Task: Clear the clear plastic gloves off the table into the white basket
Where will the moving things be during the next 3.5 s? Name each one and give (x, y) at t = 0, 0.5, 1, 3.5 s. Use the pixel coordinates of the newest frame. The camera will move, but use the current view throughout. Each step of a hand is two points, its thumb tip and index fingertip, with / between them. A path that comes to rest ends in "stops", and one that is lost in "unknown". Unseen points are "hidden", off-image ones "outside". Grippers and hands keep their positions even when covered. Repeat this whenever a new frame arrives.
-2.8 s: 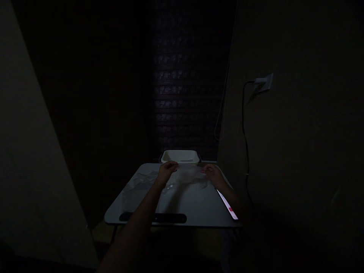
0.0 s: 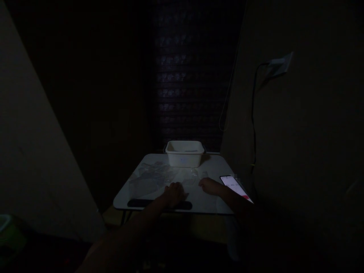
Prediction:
right hand: (205, 188)/(198, 187) (201, 191)/(194, 189) (199, 190)/(193, 188) (195, 182)/(192, 184)

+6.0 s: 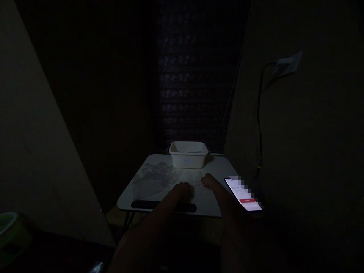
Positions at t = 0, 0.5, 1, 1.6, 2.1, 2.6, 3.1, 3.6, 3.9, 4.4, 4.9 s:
clear plastic glove: (193, 182) (193, 182) (192, 181) (193, 181) (203, 187) (200, 189) (196, 192) (200, 188) (201, 187) (199, 191) (200, 191)
left hand: (191, 196)/(189, 194) (190, 197)/(187, 196) (188, 191)/(187, 189) (185, 189)/(186, 184) (224, 224)/(214, 208) (218, 219)/(215, 217) (217, 226)/(211, 224) (202, 201)/(199, 198) (207, 199)/(204, 190) (199, 222)/(205, 210) (195, 202)/(193, 202)

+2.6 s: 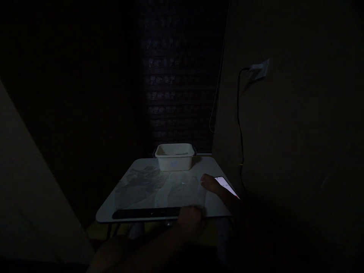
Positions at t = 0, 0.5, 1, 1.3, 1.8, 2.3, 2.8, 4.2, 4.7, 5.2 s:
left hand: (203, 221)/(201, 219) (202, 228)/(196, 227) (188, 204)/(186, 201) (193, 202)/(191, 193) (184, 227)/(191, 213) (180, 206)/(179, 206) (186, 204)/(185, 186) (176, 192)/(174, 196) (174, 198)/(175, 195) (174, 198)/(175, 195)
right hand: (204, 184)/(201, 181) (190, 180)/(188, 179) (193, 181)/(191, 183) (195, 189)/(192, 187) (201, 190)/(194, 189) (206, 198)/(194, 188) (196, 195)/(193, 194) (197, 191)/(197, 195) (198, 191)/(197, 194) (198, 188)/(198, 185)

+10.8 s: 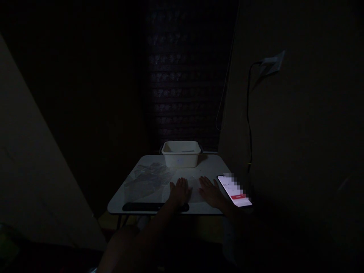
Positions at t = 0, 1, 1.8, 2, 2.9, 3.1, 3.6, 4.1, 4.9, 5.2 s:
clear plastic glove: (194, 189) (197, 189) (197, 186) (195, 180) (190, 184) (190, 183) (191, 181) (191, 182) (191, 180) (194, 183)
left hand: (190, 189)/(187, 181) (199, 200)/(198, 197) (199, 194)/(195, 195) (187, 178)/(188, 180) (181, 178)/(184, 177) (181, 175)/(183, 176) (180, 177)/(182, 176) (182, 176)/(183, 175) (180, 179)/(182, 177) (182, 181)/(185, 181)
right hand: (199, 191)/(198, 181) (204, 178)/(204, 171) (207, 173)/(203, 172) (211, 168)/(202, 171) (200, 178)/(199, 177) (200, 178)/(199, 177) (201, 177)/(201, 174) (201, 177)/(200, 176) (203, 178)/(203, 175) (206, 173)/(202, 173)

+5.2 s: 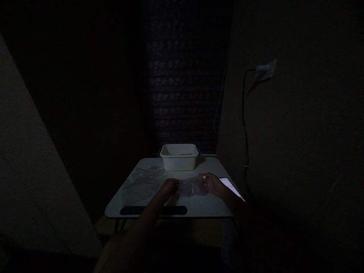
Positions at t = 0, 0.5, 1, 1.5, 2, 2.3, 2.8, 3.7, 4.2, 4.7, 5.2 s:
clear plastic glove: (191, 186) (192, 194) (192, 194) stops
left hand: (179, 184)/(182, 184) (180, 191)/(183, 188) (183, 199)/(181, 189) stops
right hand: (203, 176)/(199, 176) (206, 185)/(204, 183) (207, 190)/(202, 187) (205, 186)/(203, 188) (206, 184)/(205, 187) (207, 182)/(204, 180) (187, 200)/(185, 190) (202, 192)/(202, 184) (202, 187)/(203, 184) (204, 190)/(199, 185) (204, 190)/(198, 185)

